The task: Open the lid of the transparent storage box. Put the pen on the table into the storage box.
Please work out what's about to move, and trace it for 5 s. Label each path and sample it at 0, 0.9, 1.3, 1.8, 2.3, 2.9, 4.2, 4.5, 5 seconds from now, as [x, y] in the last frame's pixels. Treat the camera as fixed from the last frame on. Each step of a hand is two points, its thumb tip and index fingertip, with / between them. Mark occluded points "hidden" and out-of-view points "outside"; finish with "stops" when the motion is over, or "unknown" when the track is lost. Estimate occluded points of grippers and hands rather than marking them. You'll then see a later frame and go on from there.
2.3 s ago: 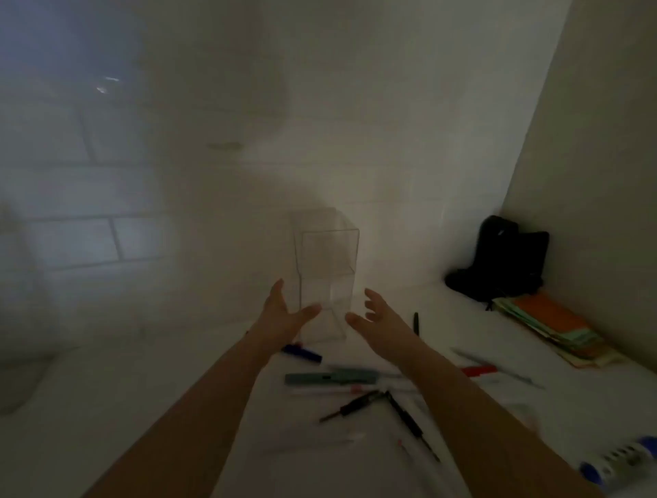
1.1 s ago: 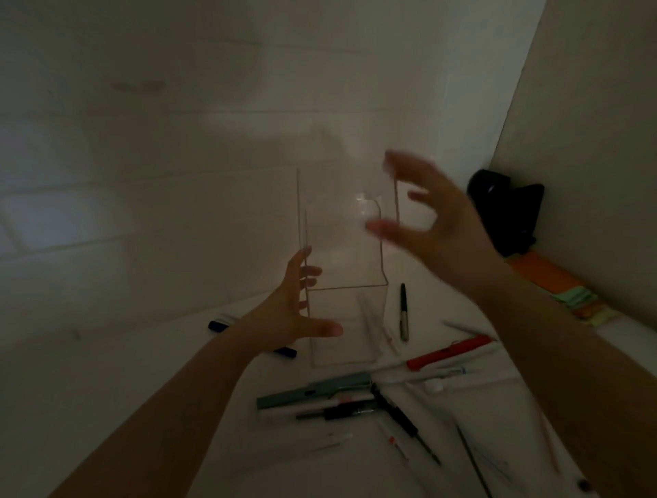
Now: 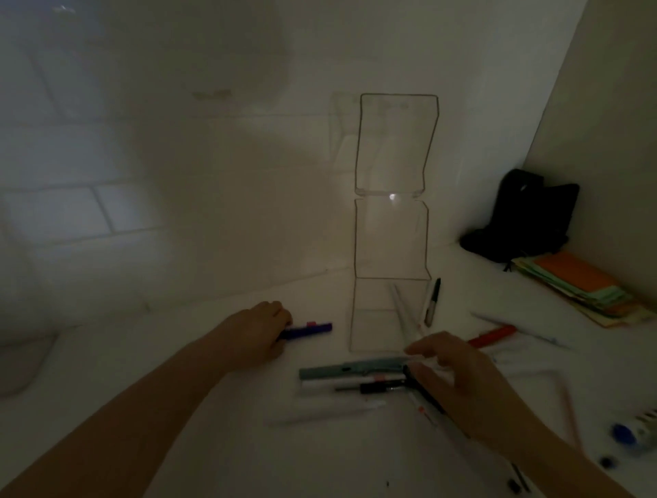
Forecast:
dark blue pen and pink-clip pen: [298, 332] [301, 356] [286, 337] [399, 200] [402, 326] stops
black-grip pen and white pen: [380, 386] [362, 392] [395, 319] [444, 213] [413, 325] stops
teal pen: [351, 369] [351, 369] [351, 369] [351, 369] [351, 369] [351, 369] [350, 237] [367, 210] [392, 293]
translucent white pen: [326, 415] [326, 415] [326, 415] [326, 415] [326, 415] hidden [338, 243] [359, 201] hidden
black gel pen: [426, 394] [426, 394] [426, 394] [426, 394] [426, 394] [426, 394] [490, 229] [438, 221] [427, 242]
left hand: [284, 332]/[289, 317] [311, 357]/[318, 358] [300, 333]/[310, 343] [403, 205]/[409, 201] [398, 250]/[403, 228] [346, 399]/[349, 380] [363, 245]/[364, 241] [376, 203]/[370, 185] [393, 240]/[395, 205]
right hand: [407, 362]/[402, 357] [377, 382]/[351, 359] [383, 366]/[369, 351] [417, 233]/[417, 228] [416, 249]/[415, 241] [428, 421]/[407, 390] [480, 205]/[454, 221] [426, 210]/[416, 206] [412, 242]/[413, 217]

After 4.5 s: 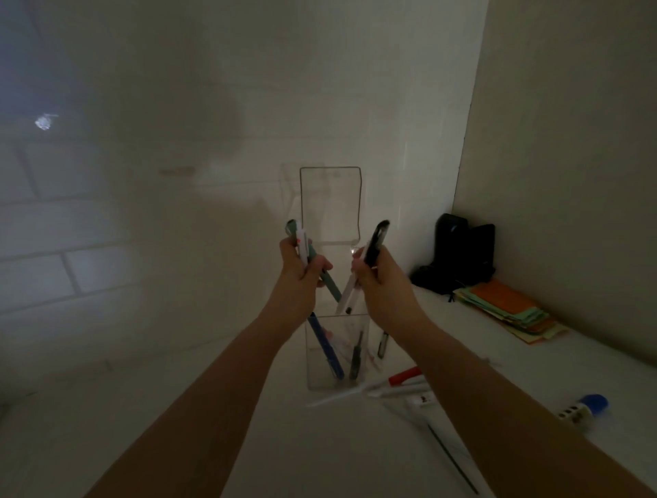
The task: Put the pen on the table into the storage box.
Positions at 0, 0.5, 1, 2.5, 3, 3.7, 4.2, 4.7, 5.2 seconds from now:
teal pen: [313, 259] [343, 332] stops
black gel pen: [368, 264] [362, 282] [351, 329] hidden hidden hidden hidden hidden hidden
pair of slim white pens: [344, 394] [344, 394] [344, 394] [356, 276] [329, 297] [353, 362] hidden hidden hidden
bunch of clear ballpoint pens: [451, 455] [451, 455] [451, 455] [451, 307] [362, 277] [365, 332] hidden hidden hidden
white marker with blue ends: [577, 413] [577, 413] [577, 413] [577, 413] [577, 413] [577, 413] [577, 413] [577, 413] [543, 422]
white pen: [437, 398] [437, 398] [437, 398] [437, 398] [437, 398] [437, 398] [437, 398] [437, 398] [533, 417]
left hand: [317, 253]/[311, 239] [334, 282]/[331, 254] [316, 369]/[327, 371] [357, 288]/[379, 281] [336, 277]/[340, 259] [352, 318]/[349, 317] [397, 355]/[398, 347] [453, 399]/[453, 389] [498, 431]/[479, 409]
right hand: [356, 256]/[350, 253] [349, 283]/[349, 262] [393, 331]/[384, 325] [434, 313]/[424, 303] [349, 277]/[349, 274] [358, 287]/[358, 289] [502, 410]/[510, 414] [550, 479]/[543, 461] [553, 417]/[529, 398]

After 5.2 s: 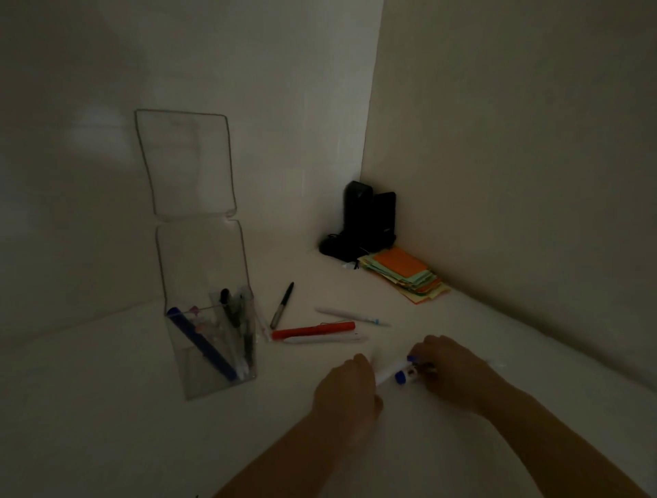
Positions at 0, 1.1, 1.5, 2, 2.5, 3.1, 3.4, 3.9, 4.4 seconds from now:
white marker with blue ends: [416, 373] [223, 243] [229, 330] stops
white pen: [387, 373] [153, 261] hidden hidden hidden hidden hidden hidden hidden
red fountain pen: [314, 331] [314, 331] [314, 331] [314, 331] [331, 327] [311, 285] [310, 297] [280, 201] [187, 227]
black and silver pen: [281, 305] [281, 305] [281, 305] [281, 305] [281, 305] [294, 282] [313, 305] [294, 204] [203, 226]
pair of white pens: [339, 328] [339, 328] [339, 328] [339, 328] [348, 333] [348, 321] [351, 329] [353, 235] [239, 267]
left hand: [373, 387]/[360, 368] [209, 251]/[205, 222] [179, 270]/[172, 251] [295, 349]/[313, 334] [319, 332]/[328, 313] [295, 298]/[289, 288] [291, 309]/[291, 300] [301, 220]/[310, 203] [214, 244]/[211, 203]
right hand: [423, 368]/[407, 353] [199, 226]/[206, 202] [205, 262]/[203, 266] [339, 314]/[334, 310] [360, 340]/[351, 335] [375, 328]/[366, 319] [384, 346]/[367, 343] [373, 253]/[362, 257] [256, 242]/[220, 239]

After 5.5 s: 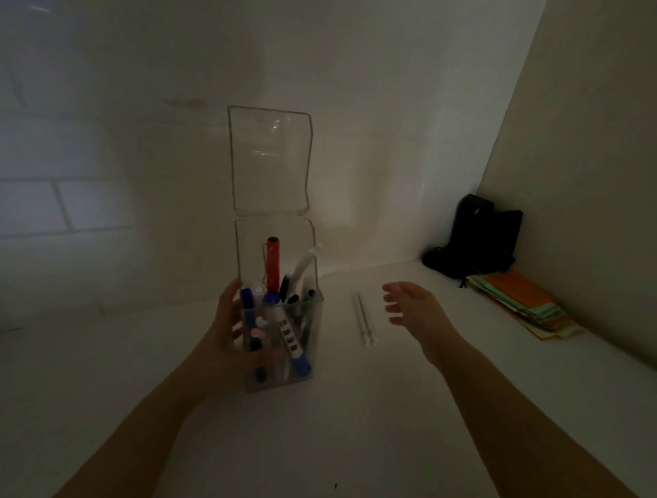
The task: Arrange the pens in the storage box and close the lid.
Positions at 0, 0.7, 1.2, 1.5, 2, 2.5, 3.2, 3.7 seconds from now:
transparent storage box with hinged lid: [279, 311] [275, 306] [331, 320] [328, 326] [329, 322] [326, 326] [334, 320] [334, 320]
red fountain pen: [272, 269] [272, 269] [272, 269] [307, 273] [327, 249] [309, 288] [318, 295] [318, 295]
thin clear pen: [364, 318] [354, 298] [366, 270] hidden hidden hidden hidden hidden
left hand: [288, 362]/[250, 274] [273, 354]/[242, 278] [337, 377]/[294, 290] [337, 374]/[297, 289] [340, 373]/[294, 287] [342, 375]/[293, 286] [297, 145]/[270, 146] [326, 242]/[304, 192]
right hand: [390, 286]/[380, 290] [365, 316]/[360, 324] [391, 245]/[359, 241] [307, 282]/[294, 256] [334, 222]/[325, 204] [307, 274]/[295, 275] [382, 171]/[376, 166] [426, 209]/[409, 178]

